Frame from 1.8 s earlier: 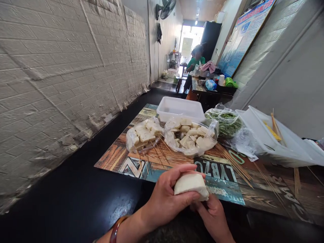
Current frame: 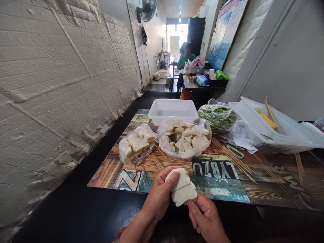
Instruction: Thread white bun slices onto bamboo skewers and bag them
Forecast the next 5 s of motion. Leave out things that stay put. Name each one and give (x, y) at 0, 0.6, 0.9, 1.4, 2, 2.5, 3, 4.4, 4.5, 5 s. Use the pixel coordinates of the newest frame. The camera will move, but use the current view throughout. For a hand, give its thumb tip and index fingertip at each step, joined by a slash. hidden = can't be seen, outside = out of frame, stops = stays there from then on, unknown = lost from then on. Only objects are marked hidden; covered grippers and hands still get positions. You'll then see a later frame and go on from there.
bamboo skewer with white bun slices: (183, 189) (195, 168) (194, 168) (193, 168) (193, 167) (191, 180) (183, 189) (177, 191) (177, 190) (178, 187)
small white bun slice: hidden hidden hidden hidden (174, 124) (171, 148) (163, 163) (159, 169) (160, 169) (163, 167)
left hand: (180, 172)/(183, 170) (173, 134)/(174, 132) (178, 130)/(180, 130) (178, 125)/(180, 119) (178, 122)/(176, 122) (167, 149)/(169, 144) (164, 172)/(165, 155) (159, 174)/(162, 161) (160, 174)/(163, 161) (159, 172)/(164, 157)
right hand: (187, 199)/(182, 209) (201, 180)/(196, 185) (201, 179)/(195, 186) (201, 180)/(194, 185) (201, 179)/(195, 185) (198, 194)/(195, 202) (189, 205)/(186, 213) (183, 207)/(180, 216) (184, 208)/(180, 216) (183, 204)/(181, 213)

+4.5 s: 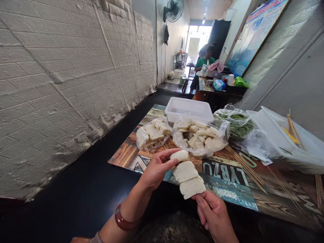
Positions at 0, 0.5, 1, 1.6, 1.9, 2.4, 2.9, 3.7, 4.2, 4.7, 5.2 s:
bamboo skewer with white bun slices: (189, 180) (191, 177) (191, 178) (192, 181) (189, 178) (183, 170) (196, 155) (180, 158) (184, 146) (159, 134) (150, 137)
small white bun slice: (180, 156) (184, 155) (183, 156) (185, 161) (181, 158) (177, 152) (190, 139) (174, 143) (177, 131) (153, 124) (144, 129)
left hand: (180, 159)/(182, 150) (181, 157)/(184, 147) (187, 157)/(189, 150) (191, 163)/(194, 159) (186, 158)/(190, 155) (180, 152)/(185, 150) (165, 138)/(178, 140) (183, 156)/(185, 152) (141, 141)/(142, 137) (146, 138)/(146, 130) (136, 134)/(140, 134)
right hand: (196, 194)/(190, 203) (196, 192)/(191, 200) (196, 192)/(193, 203) (195, 191)/(195, 205) (195, 197)/(190, 199) (194, 193)/(189, 198) (204, 173)/(197, 178) (186, 183)/(182, 186) (193, 167)/(189, 170) (167, 150)/(165, 154) (157, 147)/(157, 153)

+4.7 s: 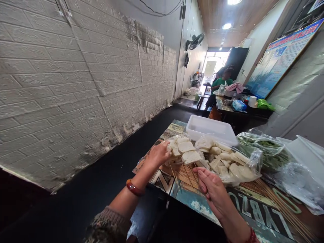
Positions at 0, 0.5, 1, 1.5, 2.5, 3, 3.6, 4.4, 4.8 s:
bamboo skewer with white bun slices: (188, 151) (178, 152) (178, 148) (178, 147) (178, 145) (178, 141) stops
small white bun slice: (183, 140) (173, 143) (174, 138) (174, 139) (178, 136) hidden hidden hidden hidden
clear plastic bag of bun skewers: (175, 150) (173, 150) (173, 149) (172, 148) (174, 147) (176, 143) stops
left hand: (172, 152)/(171, 144) (163, 147)/(166, 147) (167, 143)/(168, 139) (167, 133)/(168, 135) (173, 133)/(173, 135) (181, 149)/(183, 143) (224, 189)/(225, 187) (221, 196)/(225, 198) (218, 191)/(222, 186)
right hand: (198, 169)/(193, 173) (187, 164)/(183, 169) (186, 160)/(182, 165) (185, 158)/(182, 162) (182, 157)/(178, 158) (204, 180)/(198, 177) (262, 188)/(256, 182) (268, 191)/(267, 194) (300, 199)/(292, 195)

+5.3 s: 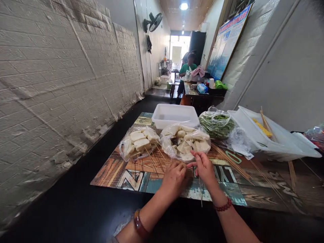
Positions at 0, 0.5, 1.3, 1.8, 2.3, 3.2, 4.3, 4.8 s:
bamboo skewer: (199, 177) (214, 189) (221, 189) (223, 187) (221, 192) (231, 189) (217, 197) (206, 203)
small white bun slice: hidden hidden (200, 156) (193, 156) (188, 148) hidden hidden hidden
half-round white bun slice: hidden hidden hidden hidden hidden (202, 139) (190, 152) (185, 170)
left hand: (188, 178)/(189, 173) (185, 168)/(187, 162) (196, 157)/(199, 154) (191, 157)/(191, 153) (186, 151)/(187, 146) (202, 136)/(202, 133) (195, 159)/(189, 148) (187, 175)/(184, 161)
right hand: (195, 153)/(191, 154) (206, 161)/(202, 163) (214, 161)/(209, 161) (217, 161)/(210, 161) (209, 166)/(204, 168) (224, 158)/(218, 152) (209, 174)/(201, 169) (194, 179)/(187, 177)

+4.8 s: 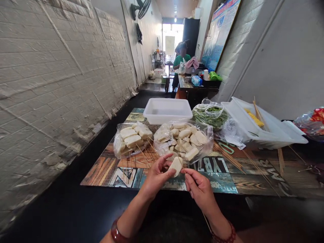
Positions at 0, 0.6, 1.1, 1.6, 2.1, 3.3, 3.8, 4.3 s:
bamboo skewer: (196, 196) (185, 197) (182, 198) (183, 196) (182, 196) (183, 193) (186, 196) (185, 197)
half-round white bun slice: (176, 165) (166, 163) (163, 162) (163, 161) (164, 164) (169, 171) (173, 178) (172, 181)
left hand: (178, 170)/(175, 156) (165, 160)/(166, 155) (163, 160)/(164, 154) (163, 161)/(164, 154) (163, 163)/(165, 155) (167, 171)/(173, 163) (174, 179)/(181, 173) (173, 182)/(181, 179)
right hand: (185, 173)/(178, 171) (182, 194)/(173, 183) (179, 195)/(173, 180) (179, 194)/(173, 180) (179, 194)/(173, 181) (183, 195)/(175, 184) (184, 197)/(179, 192) (184, 195)/(178, 193)

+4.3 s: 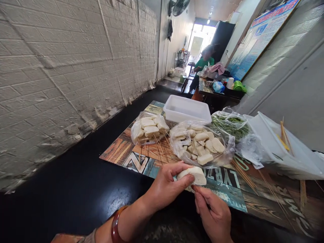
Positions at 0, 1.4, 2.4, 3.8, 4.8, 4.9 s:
bamboo skewer: (198, 196) (229, 206) (209, 202) (200, 197) (201, 198) (200, 195)
half-round white bun slice: (193, 176) (224, 185) (200, 181) (193, 177) (198, 181) (196, 179)
oval white bun slice: (205, 159) (206, 159) (193, 155) (188, 156) (194, 165) (192, 164)
left hand: (195, 177)/(201, 177) (208, 164)/(205, 156) (199, 154)/(198, 150) (192, 158)/(191, 152) (199, 166)/(201, 162) (197, 164)/(199, 160)
right hand: (197, 194)/(191, 190) (226, 193)/(220, 199) (205, 198)/(196, 192) (197, 194)/(189, 188) (198, 190)/(192, 193) (198, 192)/(191, 193)

